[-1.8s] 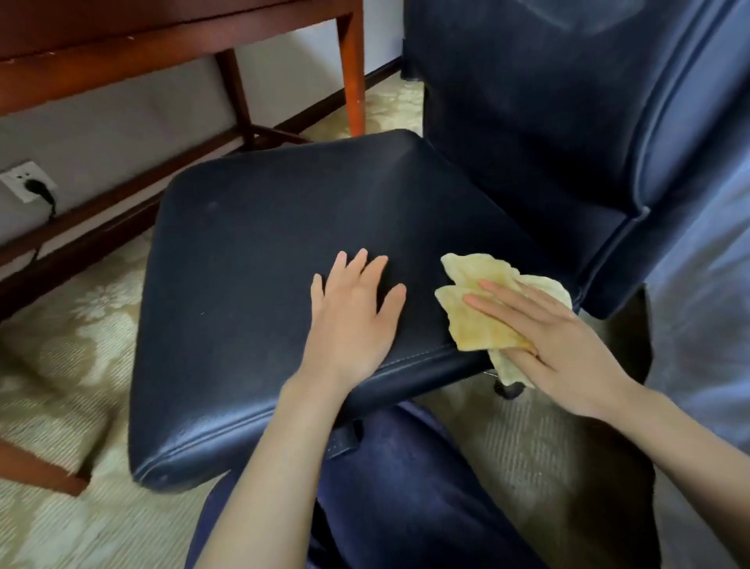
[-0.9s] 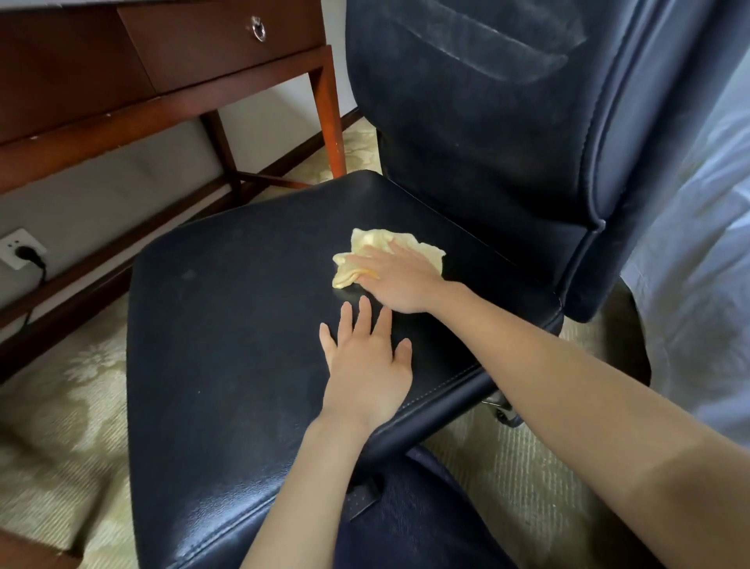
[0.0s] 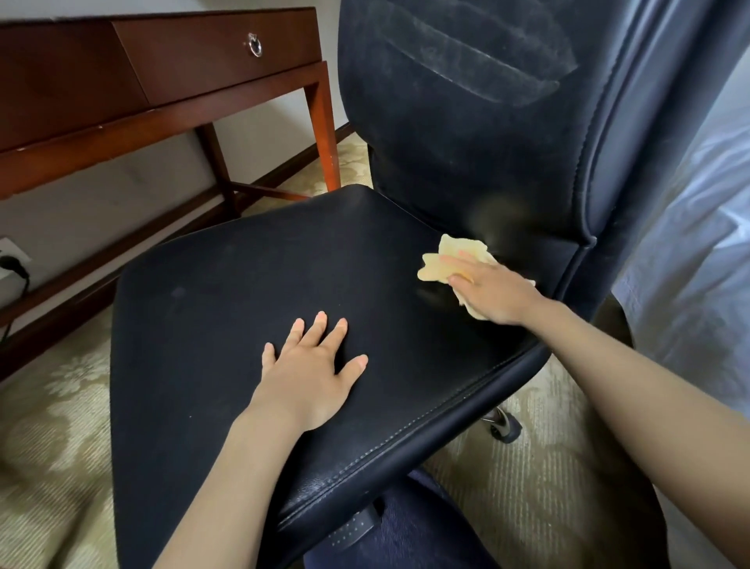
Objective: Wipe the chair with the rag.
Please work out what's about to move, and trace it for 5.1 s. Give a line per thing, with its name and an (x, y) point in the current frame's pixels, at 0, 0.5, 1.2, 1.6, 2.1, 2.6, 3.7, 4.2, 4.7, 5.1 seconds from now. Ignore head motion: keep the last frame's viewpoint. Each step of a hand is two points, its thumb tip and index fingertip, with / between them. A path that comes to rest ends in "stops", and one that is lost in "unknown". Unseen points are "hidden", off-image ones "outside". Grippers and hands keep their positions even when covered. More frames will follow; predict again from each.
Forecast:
yellow rag: (464, 269) (385, 255) (525, 301) (510, 284) (337, 357) (282, 421) (179, 381) (215, 327) (254, 267) outside
black leather swivel chair: (416, 241) (420, 243) (441, 253) (430, 256) (424, 287) (394, 299) (281, 322) (295, 324) (332, 134) (361, 103)
left hand: (359, 350)/(341, 311) (364, 351)/(344, 312) (364, 354)/(344, 312) (374, 349)/(351, 310) (244, 379)/(246, 345) (152, 433)/(136, 403) (151, 448)/(146, 408) (153, 450)/(141, 410) (156, 458)/(148, 419) (188, 429)/(139, 409)
right hand: (453, 274)/(431, 256) (359, 276)/(357, 272) (520, 313)/(507, 283) (476, 291)/(475, 268) (288, 412)/(268, 369) (280, 465)/(239, 431) (170, 431)/(141, 412) unknown

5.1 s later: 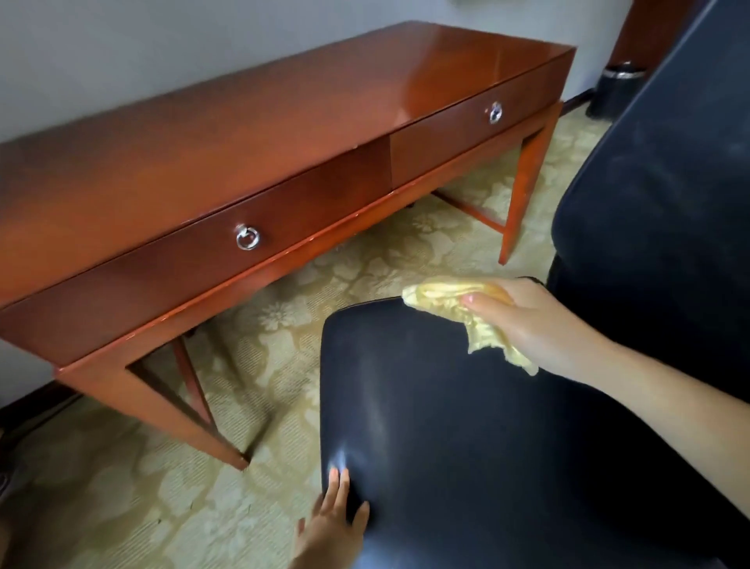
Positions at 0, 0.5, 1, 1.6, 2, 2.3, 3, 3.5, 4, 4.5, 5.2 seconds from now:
yellow rag: (466, 312) outside outside outside outside outside outside outside outside outside outside
black leather swivel chair: (598, 405) outside outside outside (698, 176) (587, 146) (439, 11) (399, 31) (406, 91) (304, 115) (333, 112)
left hand: (372, 498)/(344, 456) (483, 355)/(458, 319) unknown
right hand: (465, 290)/(439, 288) outside/(720, 6) outside outside outside outside outside (256, 34)/outside outside outside outside

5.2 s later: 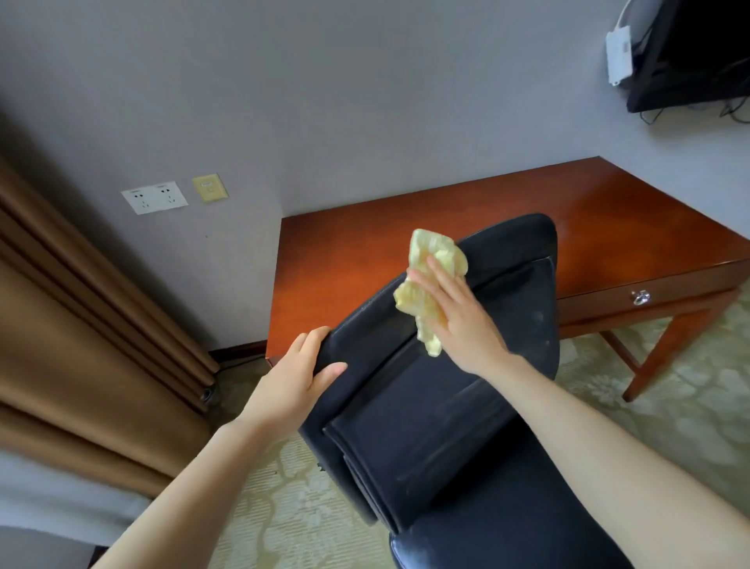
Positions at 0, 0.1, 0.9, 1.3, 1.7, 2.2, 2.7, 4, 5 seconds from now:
yellow rag: (427, 284) (469, 255) (409, 285) (416, 358) (478, 304) (374, 316) (415, 284) (490, 262) (571, 240)
black leather swivel chair: (463, 440) (474, 429) (480, 422) (466, 448) (461, 438) (461, 437) (452, 449) (431, 395) (488, 383)
left hand: (344, 361)/(332, 324) (347, 352)/(335, 318) (369, 353)/(353, 292) (338, 399)/(353, 297) (339, 401)/(352, 300) (340, 388)/(337, 302) (303, 398)/(299, 338) (442, 272)/(457, 231) (467, 289)/(483, 244)
right hand: (423, 305)/(414, 263) (453, 271)/(454, 232) (384, 306)/(384, 266) (424, 395)/(398, 350) (465, 294)/(483, 270) (349, 352)/(344, 309) (389, 298)/(391, 260) (468, 262)/(492, 238) (552, 233)/(567, 236)

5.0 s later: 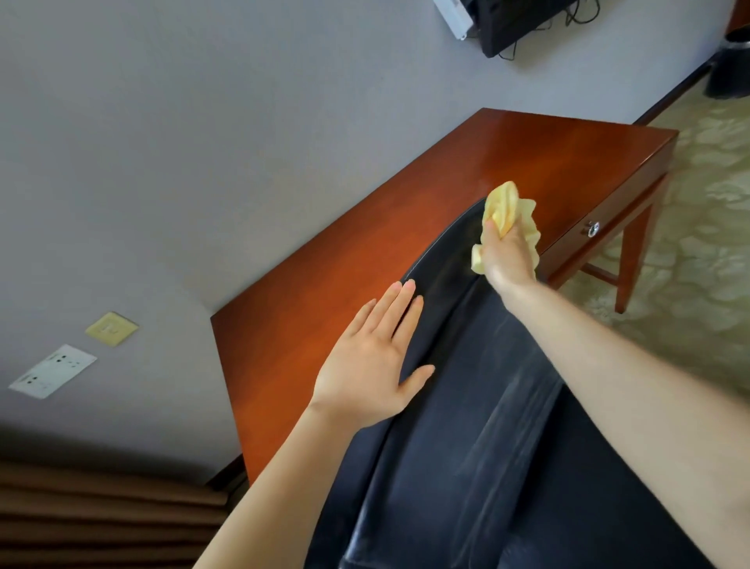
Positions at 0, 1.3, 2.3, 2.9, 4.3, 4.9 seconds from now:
yellow rag: (506, 225) (487, 302) (510, 253) (446, 386) (383, 531) (457, 399)
black leather swivel chair: (510, 469) (511, 476) (525, 480) (529, 475) (511, 519) outside
left hand: (428, 355)/(419, 290) (393, 361)/(404, 324) (394, 365)/(407, 326) (396, 367)/(409, 328) (415, 431)/(435, 384) (356, 474)/(374, 432)
right hand: (485, 229)/(499, 221) (471, 310)/(494, 280) (497, 252)/(515, 233) (424, 414)/(414, 366) (364, 564)/(362, 500) (441, 411)/(454, 367)

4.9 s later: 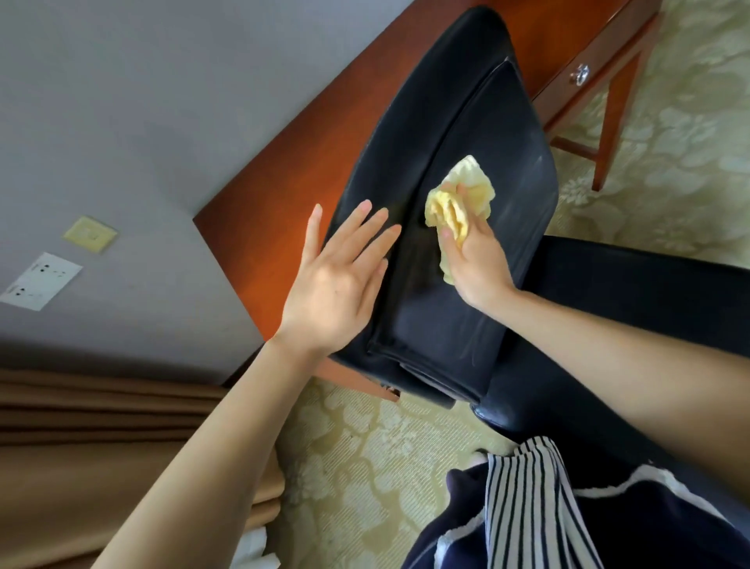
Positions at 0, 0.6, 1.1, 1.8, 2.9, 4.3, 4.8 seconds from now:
yellow rag: (458, 209) (425, 328) (502, 191) (460, 313) (548, 171) outside outside
black leather swivel chair: (498, 317) (497, 305) (497, 310) (504, 289) (494, 289) (520, 263) (520, 263)
left hand: (375, 253)/(387, 225) (386, 266)/(385, 236) (443, 252)/(448, 204) (463, 216)/(468, 186) (473, 190)/(483, 155) outside outside
right hand: (444, 221)/(454, 181) (427, 346)/(395, 329) (492, 196)/(493, 183) (446, 338)/(437, 300) (524, 179)/(536, 164) outside outside

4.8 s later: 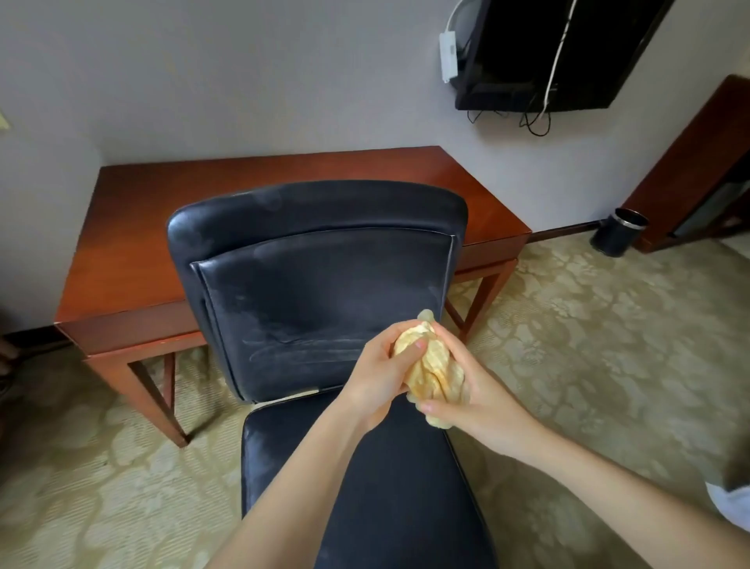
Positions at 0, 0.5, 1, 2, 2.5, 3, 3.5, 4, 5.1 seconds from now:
yellow rag: (429, 366) (434, 334) (422, 246) (317, 260) (368, 297) (335, 286) (355, 321) (366, 242) (319, 234)
black leather swivel chair: (334, 370) (334, 370) (334, 370) (334, 353) (339, 351) (340, 355) (339, 363) (360, 345) (364, 344)
left hand: (425, 342)/(432, 329) (419, 317)/(421, 303) (443, 336)/(404, 325) (386, 345)/(336, 343) (390, 325)/(344, 344) (400, 311)/(347, 344) (396, 320)/(346, 347) (383, 286)/(319, 305) (390, 280)/(327, 292)
right hand: (417, 408)/(423, 323) (439, 347)/(410, 309) (439, 248)/(413, 236) (328, 245)/(311, 256) (379, 287)/(376, 308) (342, 254)/(333, 293) (362, 315)/(359, 335) (378, 202)/(368, 249) (315, 214)/(297, 231)

